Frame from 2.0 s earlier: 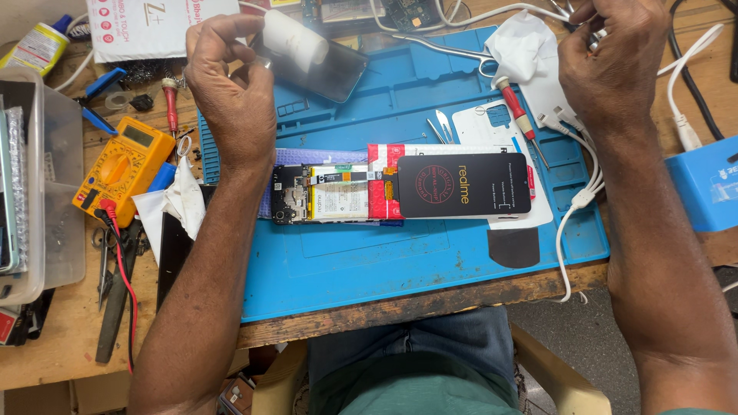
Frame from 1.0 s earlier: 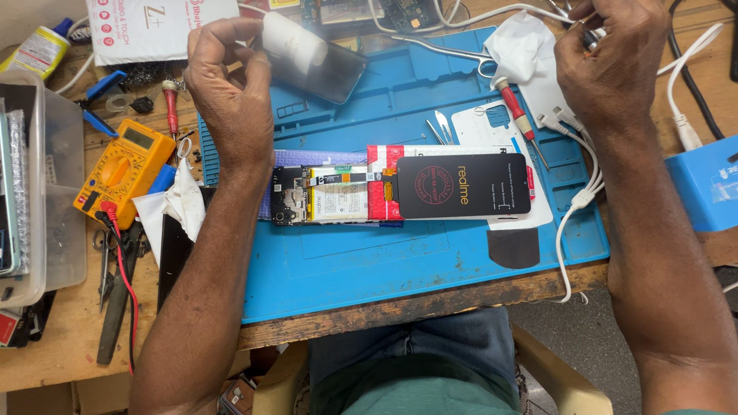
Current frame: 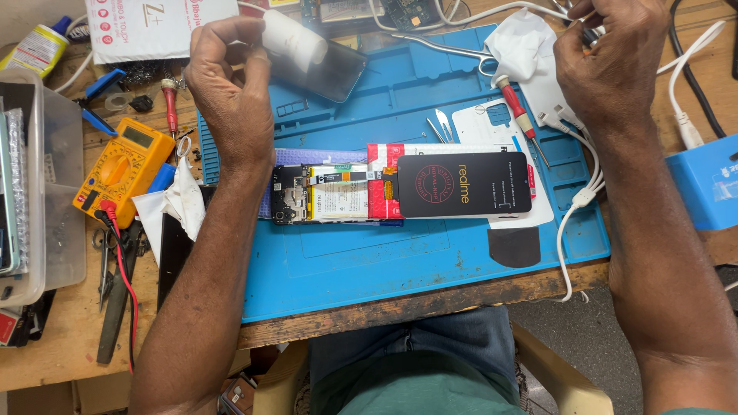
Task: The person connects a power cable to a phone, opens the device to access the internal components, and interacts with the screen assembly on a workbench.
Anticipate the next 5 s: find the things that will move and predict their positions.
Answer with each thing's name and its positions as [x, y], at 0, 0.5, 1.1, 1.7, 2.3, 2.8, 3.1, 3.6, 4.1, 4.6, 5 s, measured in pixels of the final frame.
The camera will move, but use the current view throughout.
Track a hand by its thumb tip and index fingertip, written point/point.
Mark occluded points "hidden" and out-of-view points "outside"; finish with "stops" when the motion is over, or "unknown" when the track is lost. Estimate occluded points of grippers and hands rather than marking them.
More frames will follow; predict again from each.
red precision screwdriver with cream band: [517, 111] [517, 111] [517, 111] [509, 111] [479, 75] [464, 102] [447, 87] stops
left hand: [262, 45]/[263, 31] [268, 46]/[265, 33] [266, 50]/[264, 36] [266, 49]/[264, 35] [267, 50]/[265, 37] [265, 53]/[264, 40] [266, 52]/[264, 37] [264, 52]/[263, 36] [264, 49]/[266, 36] [268, 53]/[275, 45] [268, 50]/[277, 44]
right hand: [590, 28]/[572, 29] [581, 26]/[570, 27] [498, 79]/[508, 55] [507, 71]/[522, 60] [483, 84]/[474, 58] [478, 112]/[470, 89] [476, 92]/[465, 83] [575, 22]/[558, 20] [562, 16]/[552, 17] [547, 29]/[548, 36] [544, 30]/[541, 30]

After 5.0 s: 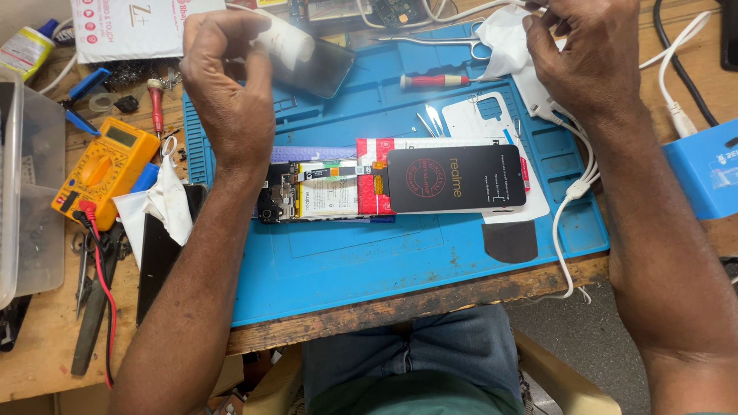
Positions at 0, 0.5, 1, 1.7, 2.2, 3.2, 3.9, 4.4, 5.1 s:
left hand: [258, 40]/[266, 33] [153, 0]/[181, 9] [136, 15]/[178, 3] [163, 15]/[199, 10] [172, 16]/[206, 11] [182, 17]/[212, 18] [200, 21]/[212, 18] [201, 24]/[212, 17] [205, 24]/[220, 26]
right hand: [536, 17]/[534, 16] [543, 10]/[538, 1] [534, 115]/[532, 98] [527, 121]/[525, 100] [524, 134]/[523, 107] [478, 105]/[471, 95] [575, 2]/[562, 6] [553, 31]/[549, 21] [575, 18]/[552, 12]

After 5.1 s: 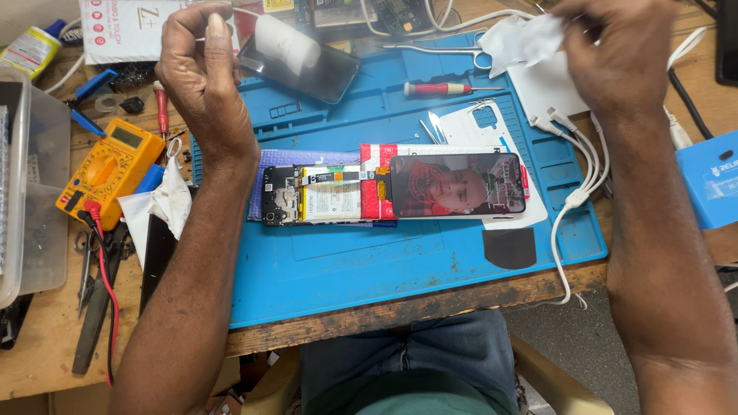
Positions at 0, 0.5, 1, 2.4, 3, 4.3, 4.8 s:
left hand: [216, 25]/[231, 28] [244, 37]/[254, 35] [333, 121]/[360, 103] [381, 240]/[389, 149] [403, 241]/[403, 154] [398, 239]/[410, 161] [402, 250]/[410, 148]
right hand: [581, 27]/[559, 20] [584, 32]/[569, 36] [457, 245]/[462, 210] [476, 254]/[490, 225] [436, 282]/[450, 262] [388, 291]/[412, 252] [423, 290]/[442, 257]

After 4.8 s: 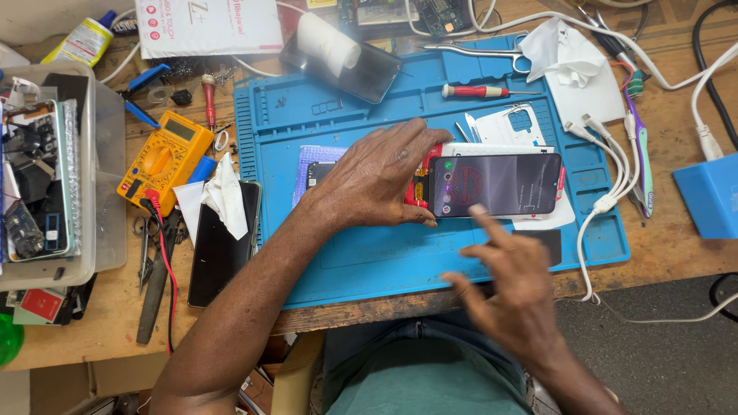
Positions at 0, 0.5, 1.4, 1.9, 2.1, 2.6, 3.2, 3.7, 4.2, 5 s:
right hand: [449, 277]/[470, 246] [453, 256]/[474, 213] [457, 287]/[477, 271] [433, 291]/[453, 261] [433, 288]/[454, 257] [424, 290]/[448, 255] [459, 285]/[479, 265] [431, 278]/[453, 241] [438, 268]/[460, 236] [494, 243]/[521, 221]

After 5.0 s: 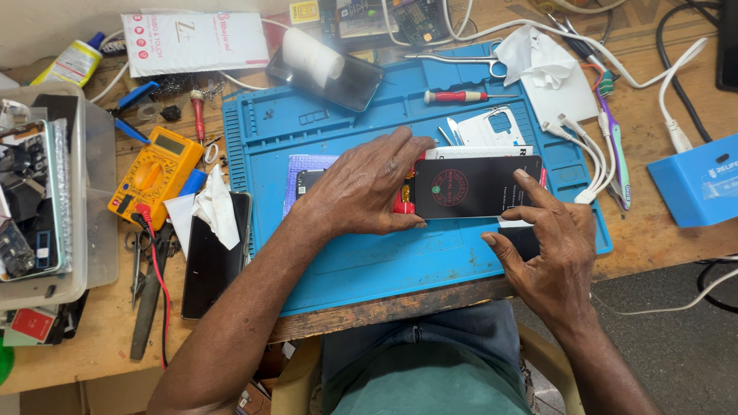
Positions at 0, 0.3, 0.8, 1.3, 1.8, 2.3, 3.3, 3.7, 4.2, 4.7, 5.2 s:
right hand: [483, 239]/[507, 216] [482, 241]/[511, 217] [491, 234]/[544, 184] [542, 241]/[554, 180] [471, 281]/[475, 218] [471, 289]/[484, 244] [473, 280]/[484, 231] [540, 250]/[540, 214] [619, 271]/[606, 242] [589, 264]/[576, 238] [448, 266]/[461, 229]

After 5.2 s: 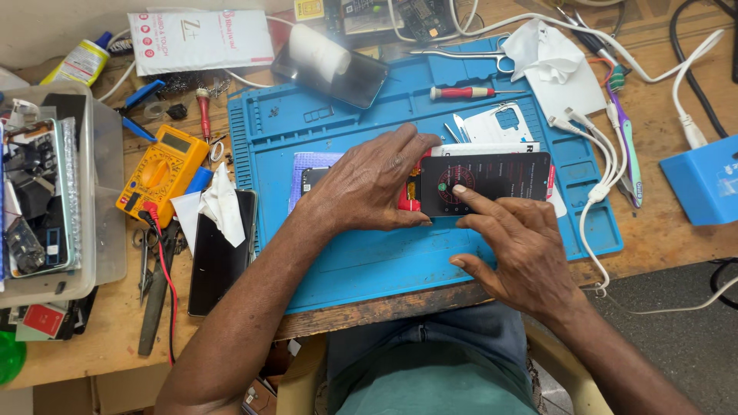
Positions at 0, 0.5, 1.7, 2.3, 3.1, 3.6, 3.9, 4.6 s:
right hand: [451, 263]/[465, 226] [464, 272]/[481, 233] [476, 262]/[498, 223] [468, 262]/[482, 210] [470, 267]/[480, 216] [468, 279]/[479, 231] [466, 290]/[478, 240] [460, 287]/[468, 235]

